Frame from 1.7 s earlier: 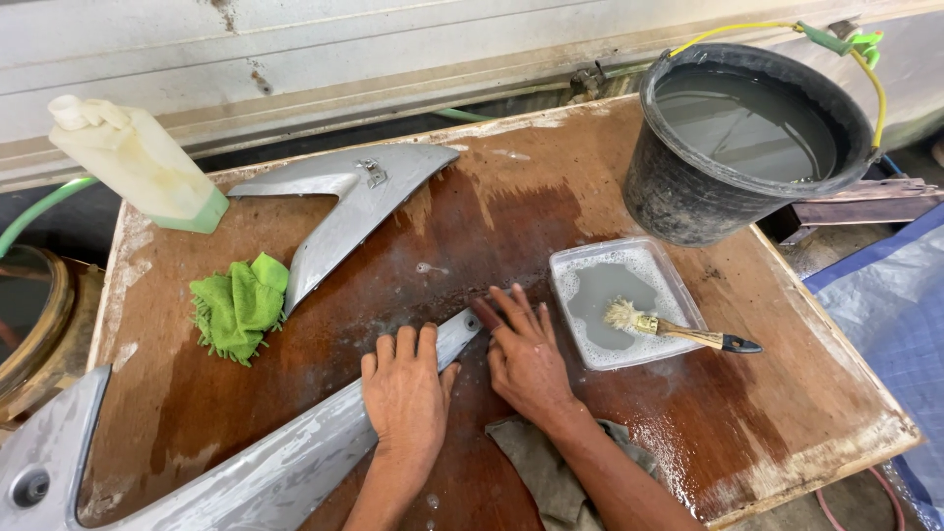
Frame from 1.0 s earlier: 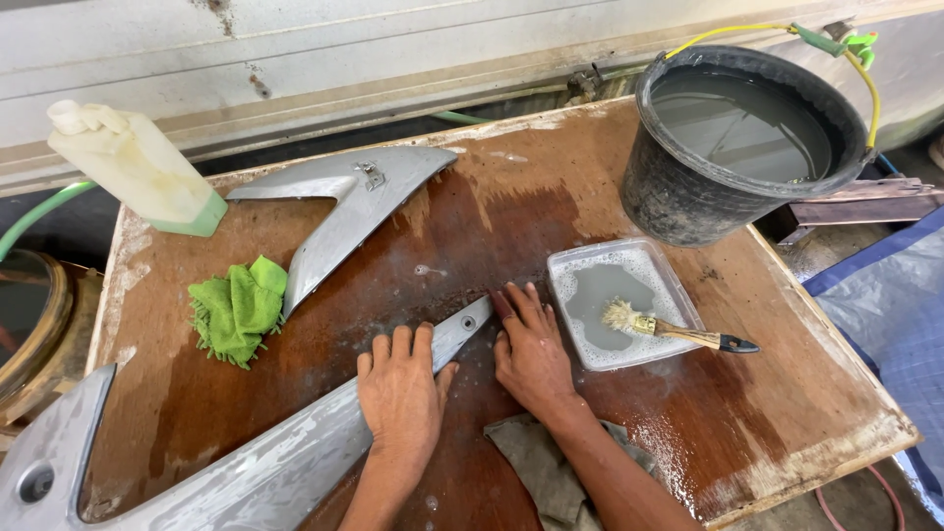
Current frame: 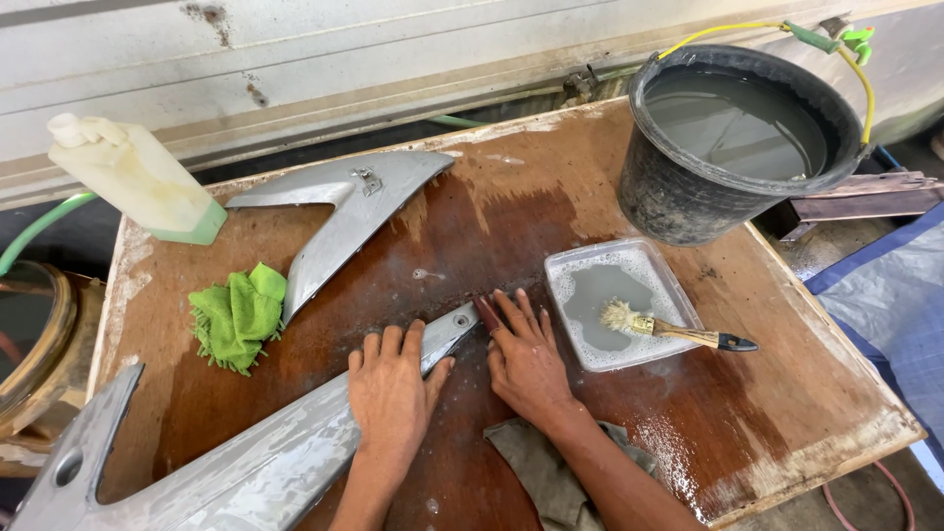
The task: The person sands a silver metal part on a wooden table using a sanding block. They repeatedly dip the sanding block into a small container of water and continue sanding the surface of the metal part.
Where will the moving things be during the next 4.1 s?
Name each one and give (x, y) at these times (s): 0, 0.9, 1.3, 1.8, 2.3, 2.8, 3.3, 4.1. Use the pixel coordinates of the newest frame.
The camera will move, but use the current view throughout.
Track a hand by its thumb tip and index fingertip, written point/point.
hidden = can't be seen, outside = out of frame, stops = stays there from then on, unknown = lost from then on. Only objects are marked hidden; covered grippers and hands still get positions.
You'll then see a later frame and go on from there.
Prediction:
dark red sanding block: (485, 313) (503, 306) (511, 300) (481, 315) (485, 316) (478, 323) (491, 316) (477, 318)
right hand: (498, 350)/(487, 313) (511, 341)/(502, 297) (512, 332)/(516, 317) (500, 350)/(479, 308) (500, 348)/(483, 312) (495, 355)/(475, 322) (500, 350)/(487, 309) (492, 352)/(469, 311)

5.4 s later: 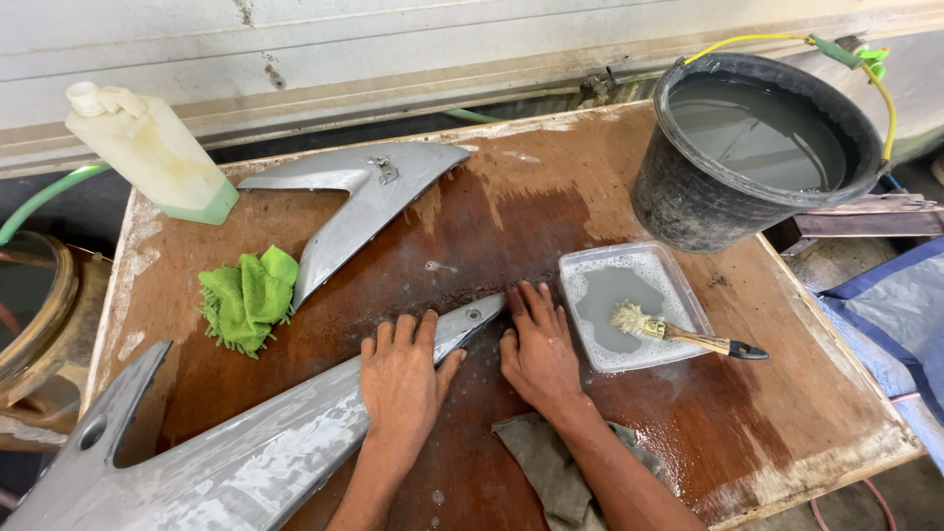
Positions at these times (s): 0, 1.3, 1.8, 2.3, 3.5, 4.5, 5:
dark red sanding block: (513, 301) (489, 314) (498, 308) (470, 325) (511, 310) (501, 325) (511, 322)
right hand: (512, 336)/(518, 303) (496, 353)/(487, 307) (503, 352)/(500, 305) (482, 367)/(464, 314) (501, 346)/(513, 304) (478, 377)/(507, 313) (479, 365)/(518, 312)

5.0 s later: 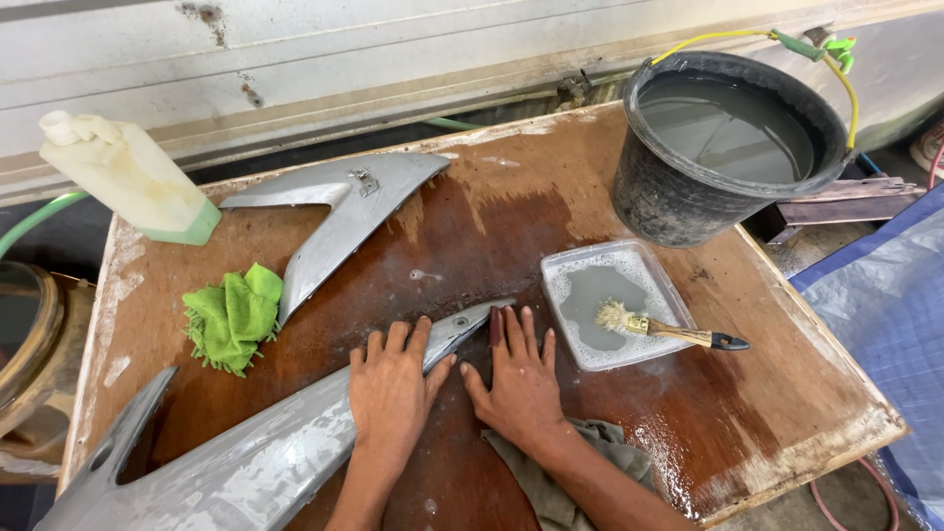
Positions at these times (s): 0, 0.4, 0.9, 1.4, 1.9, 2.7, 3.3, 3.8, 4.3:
dark red sanding block: (496, 324) (503, 323) (507, 314) (483, 333) (471, 342) (461, 333) (475, 320) (477, 317) (483, 317)
right hand: (467, 370)/(502, 314) (470, 363)/(509, 315) (473, 350)/(513, 306) (457, 382)/(489, 323) (454, 389)/(477, 334) (467, 362)/(458, 325) (476, 348)/(477, 313) stops

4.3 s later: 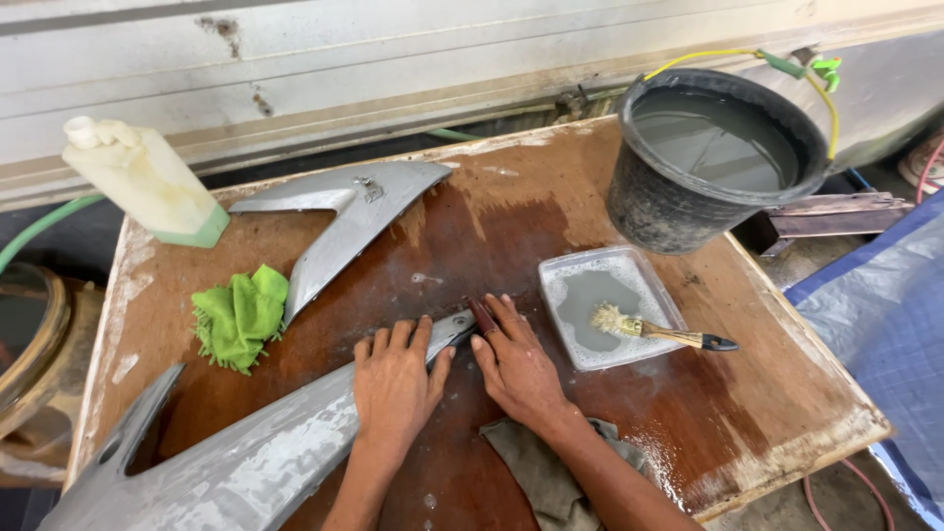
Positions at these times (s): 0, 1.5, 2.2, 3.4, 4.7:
large silver fairing panel: (248, 457) (234, 474) (245, 469) (225, 503) (220, 522)
dark red sanding block: (481, 314) (460, 319) (544, 286) (453, 343) (448, 331)
left hand: (447, 347)/(419, 320) (444, 362)/(422, 328) (493, 329)/(495, 308) (420, 407)/(395, 349) (424, 403)/(405, 346)
right hand: (478, 344)/(478, 308) (473, 341)/(496, 345) (554, 304)/(569, 325) (450, 372)/(444, 331) (459, 355)/(442, 328)

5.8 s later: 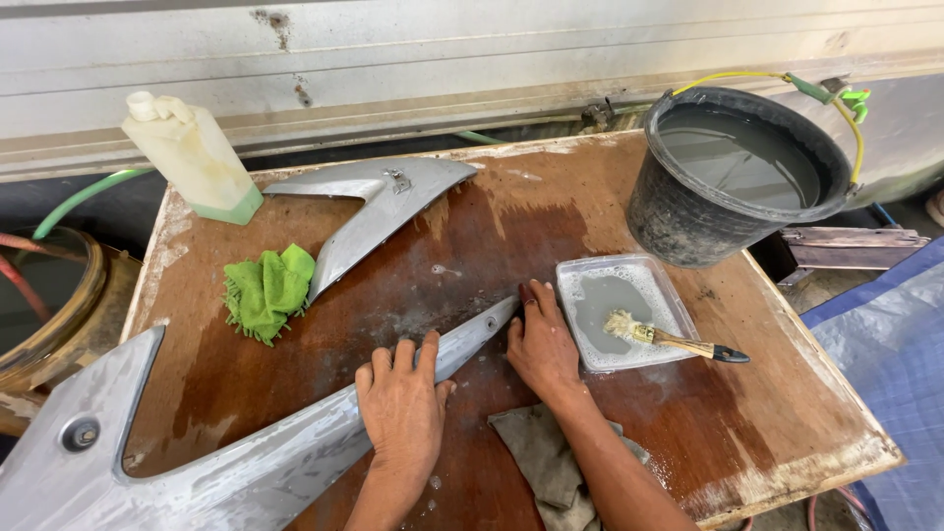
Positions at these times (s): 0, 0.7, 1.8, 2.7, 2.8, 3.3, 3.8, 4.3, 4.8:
large silver fairing panel: (248, 472) (256, 453) (278, 422) (282, 409) (282, 411) (280, 414) (276, 421) (286, 427) (294, 425)
dark red sanding block: (525, 295) (514, 303) (529, 293) (511, 301) (512, 301) (492, 316) (486, 317) (497, 308) (490, 312)
left hand: (446, 385)/(429, 333) (448, 377)/(426, 325) (461, 356)/(435, 312) (456, 352)/(436, 307) (453, 359)/(439, 306) (450, 361)/(431, 307) (439, 384)/(406, 316) (418, 330)/(408, 329) (420, 326)/(404, 337)
right hand: (520, 325)/(528, 295) (509, 318)/(517, 310) (524, 305)/(527, 306) (506, 325)/(512, 308) (506, 329)/(513, 306) (492, 343)/(489, 313) (487, 351)/(484, 311) (493, 346)/(496, 302) (486, 340)/(489, 330)

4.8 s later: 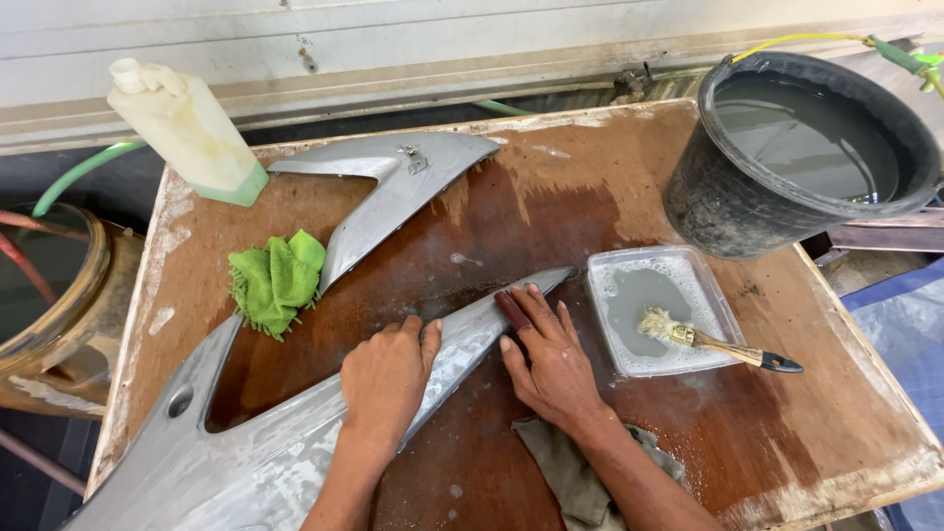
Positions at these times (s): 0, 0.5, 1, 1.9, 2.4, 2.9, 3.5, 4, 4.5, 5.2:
dark red sanding block: (509, 310) (498, 314) (505, 311) (490, 326) (496, 327) (465, 354) (488, 329) (483, 331) (494, 315) (479, 323)
left hand: (433, 326)/(415, 336) (434, 320)/(417, 326) (437, 327)/(429, 325) (438, 341)/(449, 317) (428, 345)/(438, 313) (427, 346)/(435, 307) (424, 345)/(435, 309) (450, 336)/(440, 314) (452, 336)/(438, 315) (445, 331)/(439, 315)
right hand: (506, 342)/(508, 329) (492, 344)/(489, 315) (499, 336)/(505, 330) (482, 358)/(490, 352) (491, 360)/(493, 335) (463, 392)/(455, 339) (481, 367)/(484, 324) (475, 365)/(472, 323) (490, 343)/(487, 326) (475, 355)/(470, 324)

